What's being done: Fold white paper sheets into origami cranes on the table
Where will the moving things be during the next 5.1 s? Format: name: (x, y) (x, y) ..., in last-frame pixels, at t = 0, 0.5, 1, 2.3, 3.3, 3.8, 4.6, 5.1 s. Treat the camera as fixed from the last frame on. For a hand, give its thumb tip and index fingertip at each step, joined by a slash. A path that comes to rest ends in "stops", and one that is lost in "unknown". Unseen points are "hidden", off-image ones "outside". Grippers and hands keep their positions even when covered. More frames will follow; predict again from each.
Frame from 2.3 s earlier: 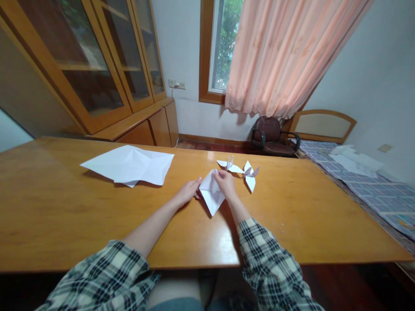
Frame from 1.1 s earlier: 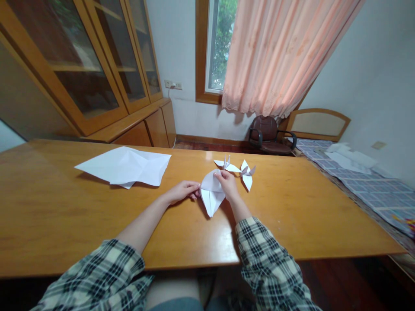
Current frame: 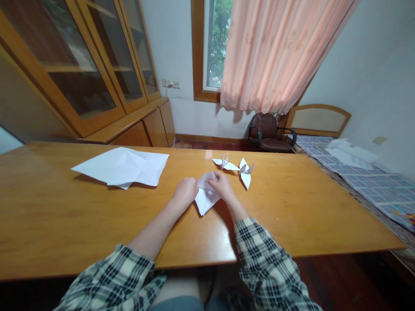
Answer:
left hand: (196, 187)/(196, 189) (203, 184)/(199, 194) (201, 189)/(200, 192) (205, 179)/(204, 187) (208, 182)/(203, 188) (207, 183)/(203, 189) (209, 185)/(205, 188) (202, 189)/(203, 191)
right hand: (208, 180)/(210, 181) (209, 179)/(210, 180) (209, 179)/(209, 180) (210, 175)/(212, 181) (211, 173)/(208, 173) (207, 174)/(210, 180) (213, 168)/(210, 176) (213, 168)/(210, 174)

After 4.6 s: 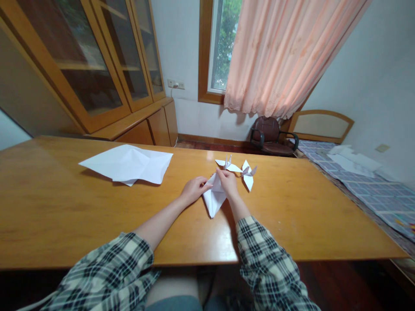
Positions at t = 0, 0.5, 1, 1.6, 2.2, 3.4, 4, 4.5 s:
right hand: (217, 169)/(213, 176) (217, 169)/(213, 175) (217, 169)/(213, 175) (212, 200)/(217, 203) (209, 205)/(213, 207) (210, 205)/(206, 203) (215, 219)/(208, 214) (213, 223)/(209, 215)

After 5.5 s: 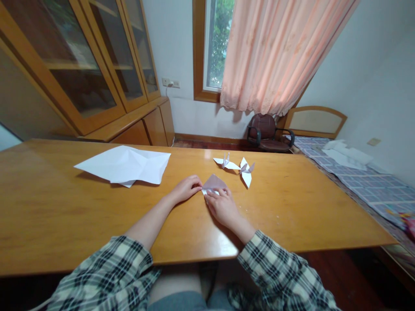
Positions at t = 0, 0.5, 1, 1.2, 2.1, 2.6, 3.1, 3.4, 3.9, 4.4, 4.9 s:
left hand: (202, 188)/(201, 189) (212, 185)/(212, 187) (212, 187)/(212, 184) (213, 186)/(211, 184) (215, 187)/(211, 180) (215, 187)/(211, 180) (214, 186)/(211, 179) (213, 186)/(211, 180) stops
right hand: (208, 201)/(205, 198) (207, 200)/(205, 199) (225, 185)/(227, 182) (222, 187)/(226, 190) (225, 188)/(224, 183) (218, 187)/(220, 179) (221, 188)/(219, 187) (218, 189)/(218, 188) (220, 184)/(222, 191) (216, 189)/(218, 191) (219, 190)/(219, 190)

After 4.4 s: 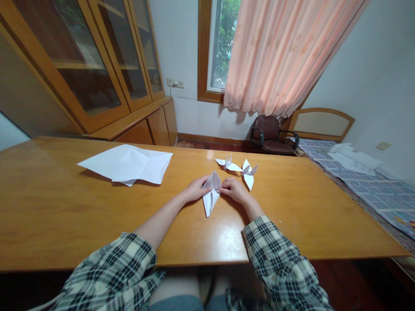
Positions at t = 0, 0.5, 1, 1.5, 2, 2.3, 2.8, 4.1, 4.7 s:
left hand: (212, 189)/(215, 181) (212, 189)/(214, 182) (212, 189)/(214, 182) (215, 192)/(216, 184) (217, 193)/(215, 186) (217, 194)/(215, 189) (216, 192)/(214, 191) (212, 191)/(216, 187) (213, 192)/(215, 187)
right hand: (218, 191)/(220, 193) (221, 192)/(221, 192) (220, 192)/(218, 190) (221, 192)/(218, 190) (218, 193)/(218, 191) (219, 187)/(216, 188) (214, 191)/(214, 187) (216, 178)/(217, 182) (220, 173)/(216, 175)

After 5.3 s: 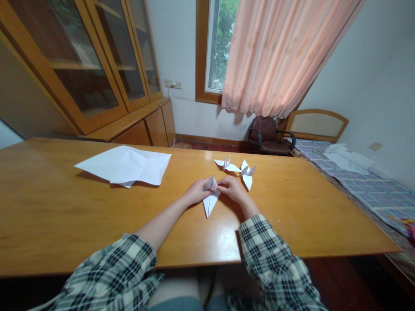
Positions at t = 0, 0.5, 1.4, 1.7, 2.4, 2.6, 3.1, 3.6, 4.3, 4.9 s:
right hand: (216, 187)/(215, 187) (215, 186)/(215, 187) (214, 180)/(213, 180) (214, 180)/(212, 179) (215, 179)/(211, 177) (216, 179)/(211, 176) (214, 176)/(211, 176) (217, 174)/(212, 175) (216, 175)/(213, 176) (211, 177)/(209, 179)

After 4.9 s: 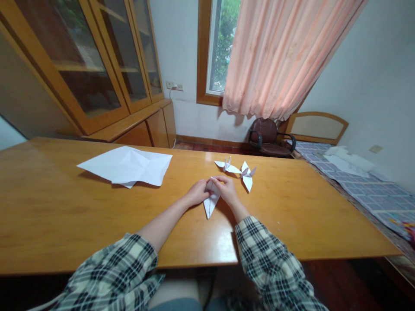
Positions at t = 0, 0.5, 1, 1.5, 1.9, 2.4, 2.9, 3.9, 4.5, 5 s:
left hand: (210, 193)/(215, 186) (212, 193)/(214, 189) (213, 192)/(215, 190) (213, 193)/(213, 189) (214, 192)/(212, 190) (214, 192)/(213, 189) (213, 193)/(213, 188) (212, 197)/(213, 184) (215, 212)/(214, 185) (215, 212)/(214, 185)
right hand: (211, 178)/(209, 180) (218, 172)/(210, 174) (216, 186)/(215, 188) (219, 189)/(218, 190) (218, 191)/(220, 191) (217, 193)/(221, 193) (219, 192)/(222, 193) (216, 189)/(220, 190) stops

